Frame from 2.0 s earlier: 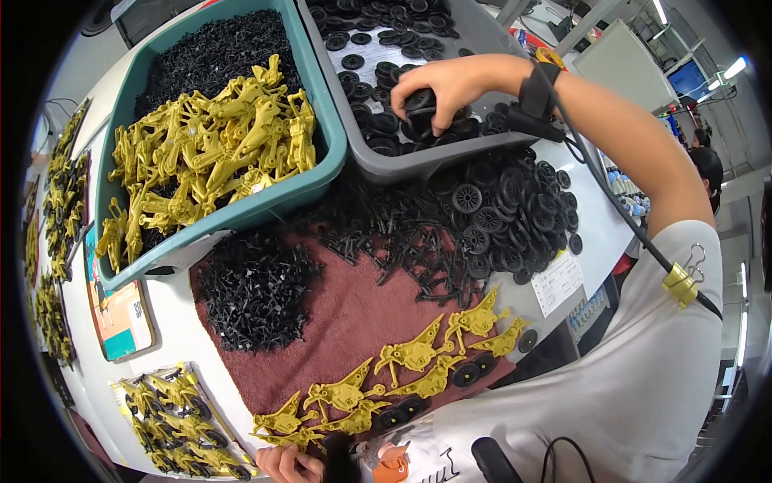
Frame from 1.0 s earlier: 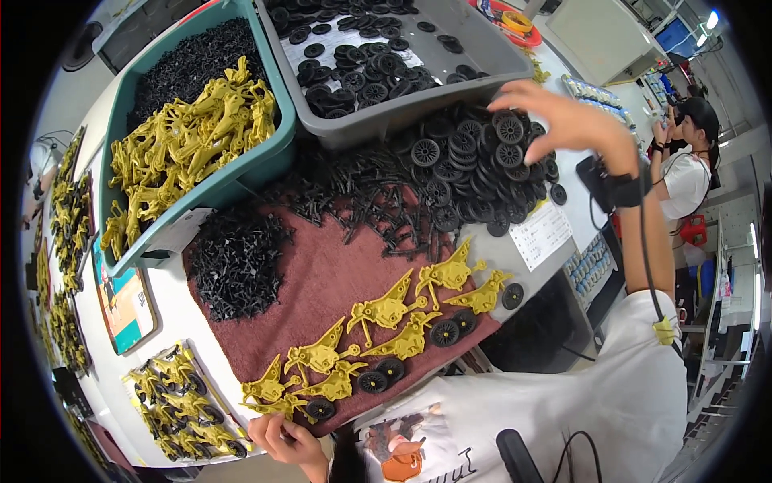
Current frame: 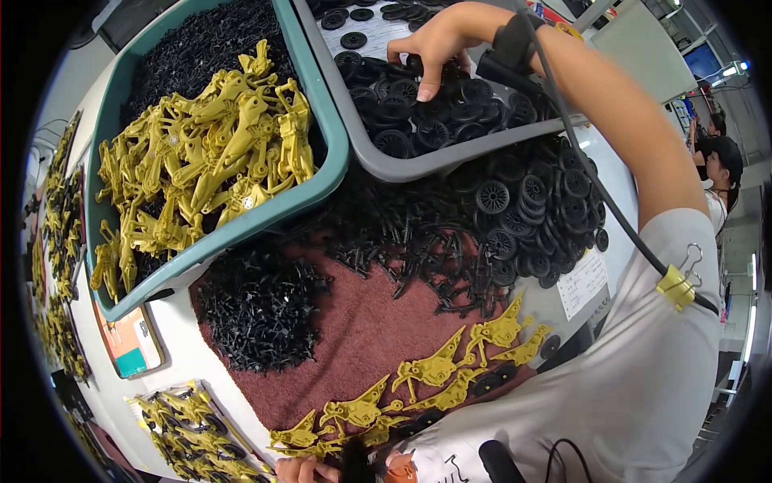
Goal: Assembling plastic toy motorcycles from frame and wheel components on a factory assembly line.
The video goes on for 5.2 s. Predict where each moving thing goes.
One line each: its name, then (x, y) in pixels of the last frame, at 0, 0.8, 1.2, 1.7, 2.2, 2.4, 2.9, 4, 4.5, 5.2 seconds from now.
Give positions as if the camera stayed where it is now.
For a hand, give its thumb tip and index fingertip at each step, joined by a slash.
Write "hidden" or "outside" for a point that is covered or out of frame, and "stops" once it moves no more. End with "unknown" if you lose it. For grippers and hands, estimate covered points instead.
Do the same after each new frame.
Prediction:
handful of black toy wheels: hidden hidden (395, 117) (474, 107) (476, 101) (483, 86) (592, 140) hidden hidden hidden
left hand: (313, 459)/(308, 459) (317, 458)/(309, 458) (322, 462)/(305, 456) (315, 461)/(304, 456) (310, 462)/(307, 456) (311, 462)/(307, 456) (309, 461)/(302, 455) (303, 460)/(296, 451) (295, 457)/(286, 446) (285, 454)/(278, 447)
right hand: (425, 106)/(393, 59) (374, 154)/(352, 90) (433, 153)/(367, 121) (515, 123)/(451, 108) (507, 123)/(459, 106) (504, 105)/(462, 85) (608, 170)/(578, 126) (669, 210)/(646, 226) (676, 249)/(679, 265) (507, 329)/(517, 305)

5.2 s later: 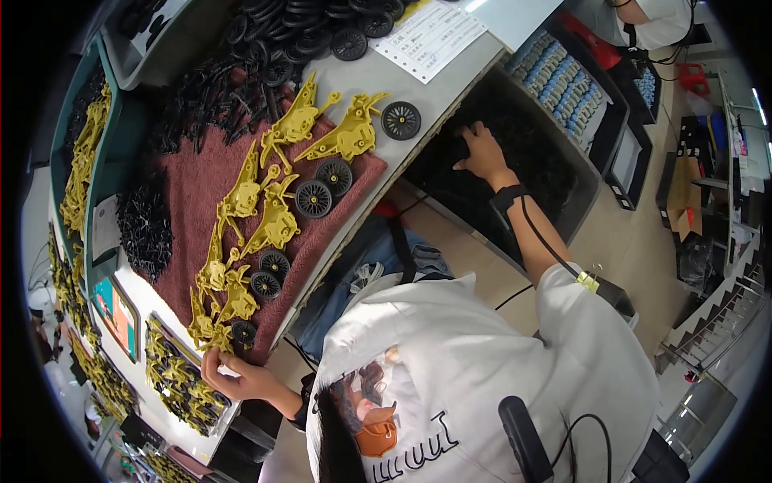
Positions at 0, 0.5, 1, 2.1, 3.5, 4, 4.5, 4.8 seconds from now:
handful of black toy wheels: hidden (464, 148) (467, 146) outside hidden hidden hidden hidden
handful of black toy wheels: hidden hidden hidden hidden (169, 49) (180, 26) outside outside
right hand: (461, 165)/(459, 133) (467, 158)/(464, 142) (466, 154)/(467, 140) outside (183, 59)/(163, 56) (196, 27)/(193, 34) outside outside

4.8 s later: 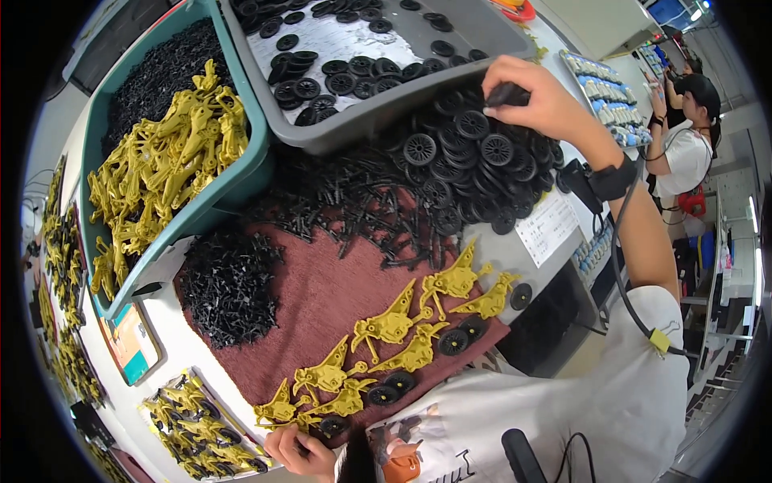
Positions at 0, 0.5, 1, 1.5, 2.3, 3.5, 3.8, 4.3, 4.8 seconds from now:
handful of black toy wheels: (507, 97) (492, 108) hidden hidden hidden hidden hidden hidden hidden
handful of black toy wheels: hidden hidden hidden hidden hidden (342, 106) (322, 118) (380, 92) (456, 19)
right hand: (495, 115)/(495, 96) (492, 127)/(488, 95) (554, 238)/(563, 226) (566, 147)/(565, 92) (285, 86)/(261, 56) (335, 113)/(306, 81) (339, 135)/(310, 108) (408, 90)/(374, 94) (479, 33)/outside

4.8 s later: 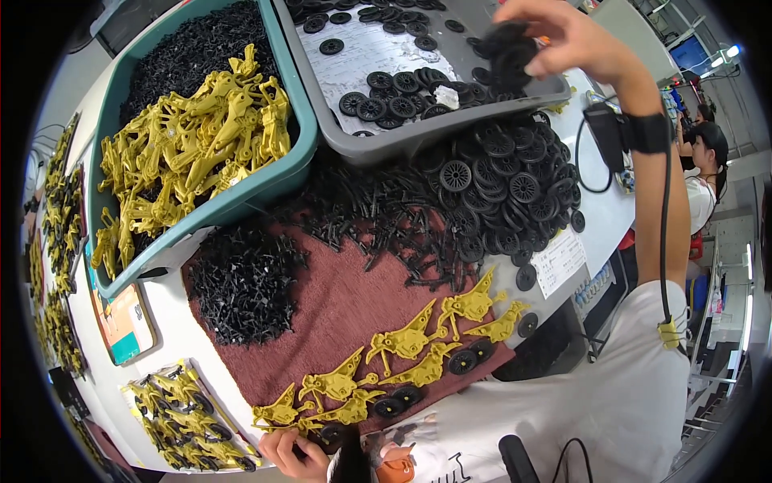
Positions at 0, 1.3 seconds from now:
right hand: (532, 74)/(495, 30) (543, 173)/(523, 140)

